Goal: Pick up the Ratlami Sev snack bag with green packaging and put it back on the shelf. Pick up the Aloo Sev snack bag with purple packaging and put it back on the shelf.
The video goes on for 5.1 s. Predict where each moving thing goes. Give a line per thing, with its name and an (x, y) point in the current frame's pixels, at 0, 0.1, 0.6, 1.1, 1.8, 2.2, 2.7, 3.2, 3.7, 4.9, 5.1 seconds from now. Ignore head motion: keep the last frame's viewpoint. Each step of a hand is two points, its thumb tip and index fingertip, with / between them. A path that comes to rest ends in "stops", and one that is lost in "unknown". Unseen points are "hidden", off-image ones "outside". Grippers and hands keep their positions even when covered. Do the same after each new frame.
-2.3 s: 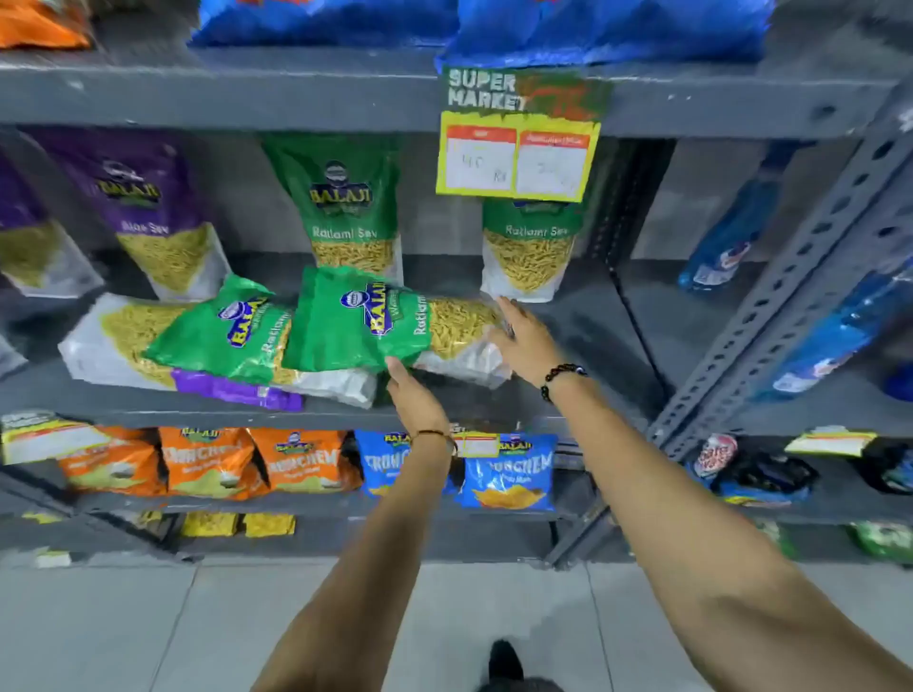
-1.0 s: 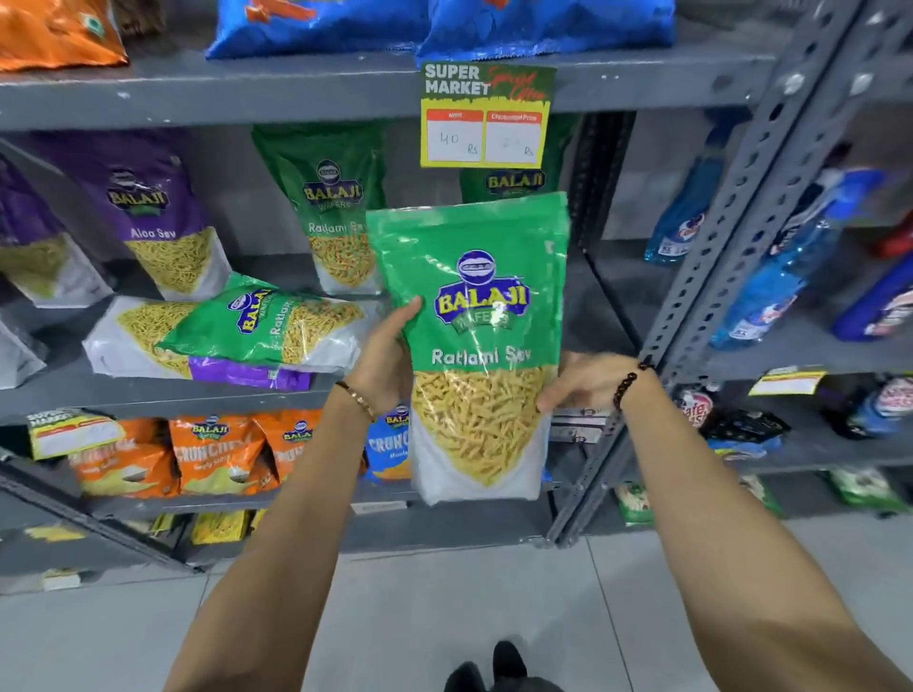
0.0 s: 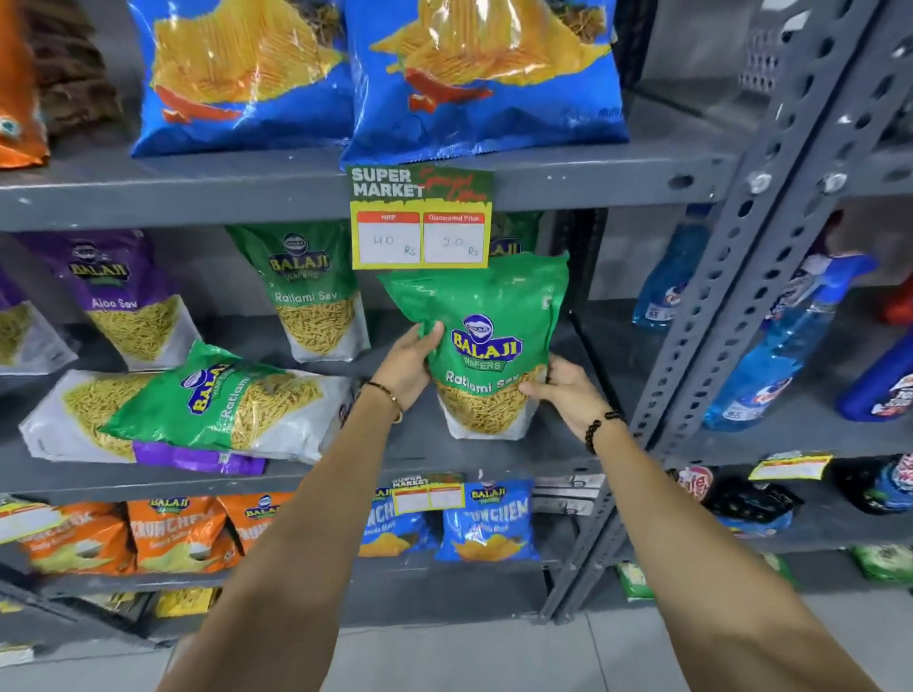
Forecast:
green Ratlami Sev bag: (484, 351) (496, 341) stops
green Ratlami Sev bag: (233, 404) (233, 404) (233, 404) (225, 410) (240, 403) (243, 392) (125, 426) (228, 374) (314, 339) (297, 341) (297, 341)
left hand: (447, 330)/(453, 322) (452, 322)/(458, 314) (414, 361)/(421, 363) (276, 442)/(300, 460) (234, 421)/(268, 425) (222, 424)/(252, 420) (36, 496)/(116, 465) (179, 413)/(213, 410) (269, 376)/(282, 364) (88, 367)/(104, 372) (104, 383)/(119, 391)
right hand: (521, 395)/(519, 366) (525, 382)/(524, 358) (525, 383)/(540, 368) (392, 426)/(426, 420) (319, 365)/(348, 375) (304, 418)/(314, 416) (217, 512)/(217, 470) (302, 430)/(287, 403) (354, 378)/(355, 364) (150, 427)/(150, 454) (148, 422)/(147, 449)

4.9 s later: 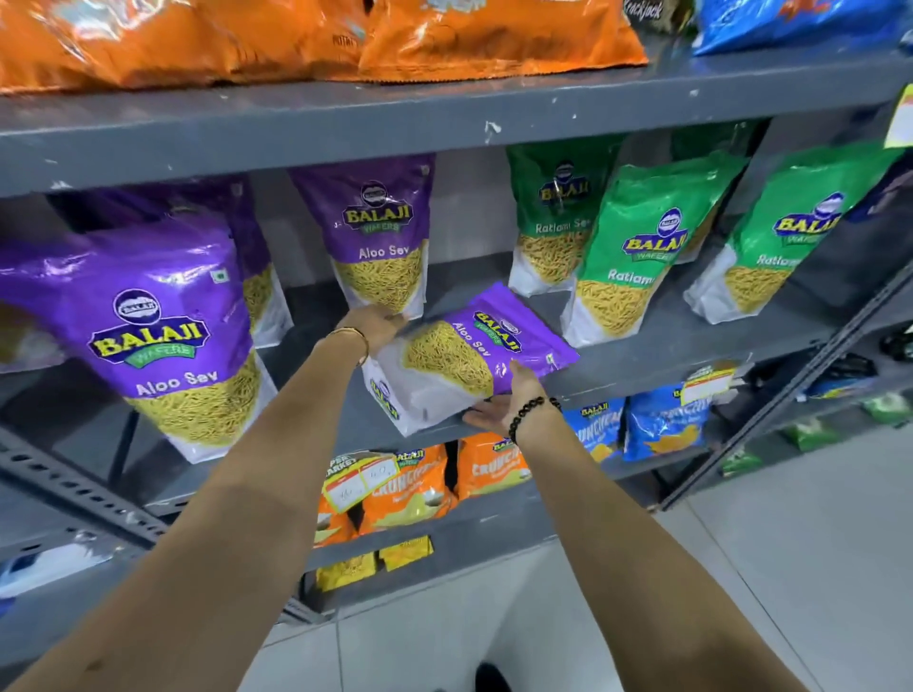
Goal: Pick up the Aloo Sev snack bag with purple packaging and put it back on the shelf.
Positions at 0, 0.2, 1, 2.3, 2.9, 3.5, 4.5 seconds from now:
purple Aloo Sev bag: (465, 357) (464, 352) (467, 343) (412, 299) (409, 310) stops
left hand: (405, 314)/(392, 323) (411, 331)/(400, 342) (420, 401)/(436, 377) (413, 409)/(383, 381) (409, 403)/(376, 393) (406, 400)/(377, 388) (391, 404)/(359, 389)
right hand: (506, 356)/(478, 390) (501, 353)/(476, 385) (540, 335)/(514, 331) (446, 396)/(445, 350) (450, 388)/(456, 360) (436, 393)/(450, 359) (429, 387)/(444, 358)

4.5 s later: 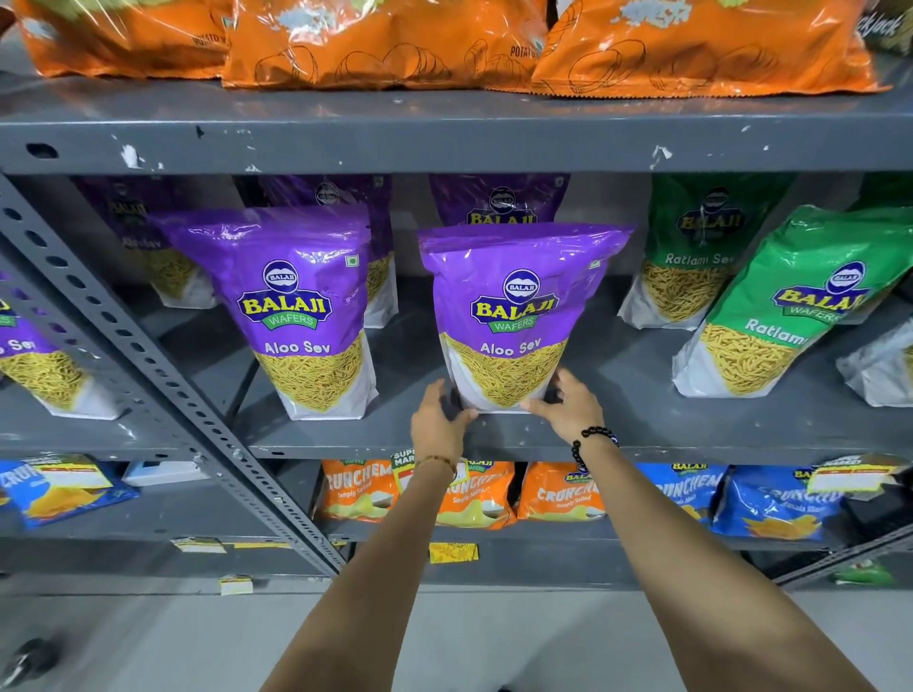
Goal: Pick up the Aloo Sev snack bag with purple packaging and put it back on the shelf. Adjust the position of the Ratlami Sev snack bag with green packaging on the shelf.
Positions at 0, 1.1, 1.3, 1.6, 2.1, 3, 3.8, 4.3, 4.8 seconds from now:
green Ratlami Sev bag: (792, 307) (792, 307) (792, 307) (792, 307) (792, 307) (769, 313) (778, 316) (783, 317) (789, 317)
left hand: (475, 409)/(448, 387) (366, 406)/(282, 405) (365, 406)/(282, 404) (401, 433)/(313, 425) (663, 439)/(609, 399) (699, 390)/(676, 366) (700, 396)/(671, 374) (701, 396)/(670, 377) (785, 452)/(759, 434)
right hand: (517, 402)/(537, 376) (518, 408)/(535, 378) (519, 409)/(535, 378) (546, 417)/(579, 385) (768, 427)/(808, 416) (758, 390)/(749, 360) (751, 396)/(743, 381) (751, 396)/(744, 380) (867, 417)/(876, 399)

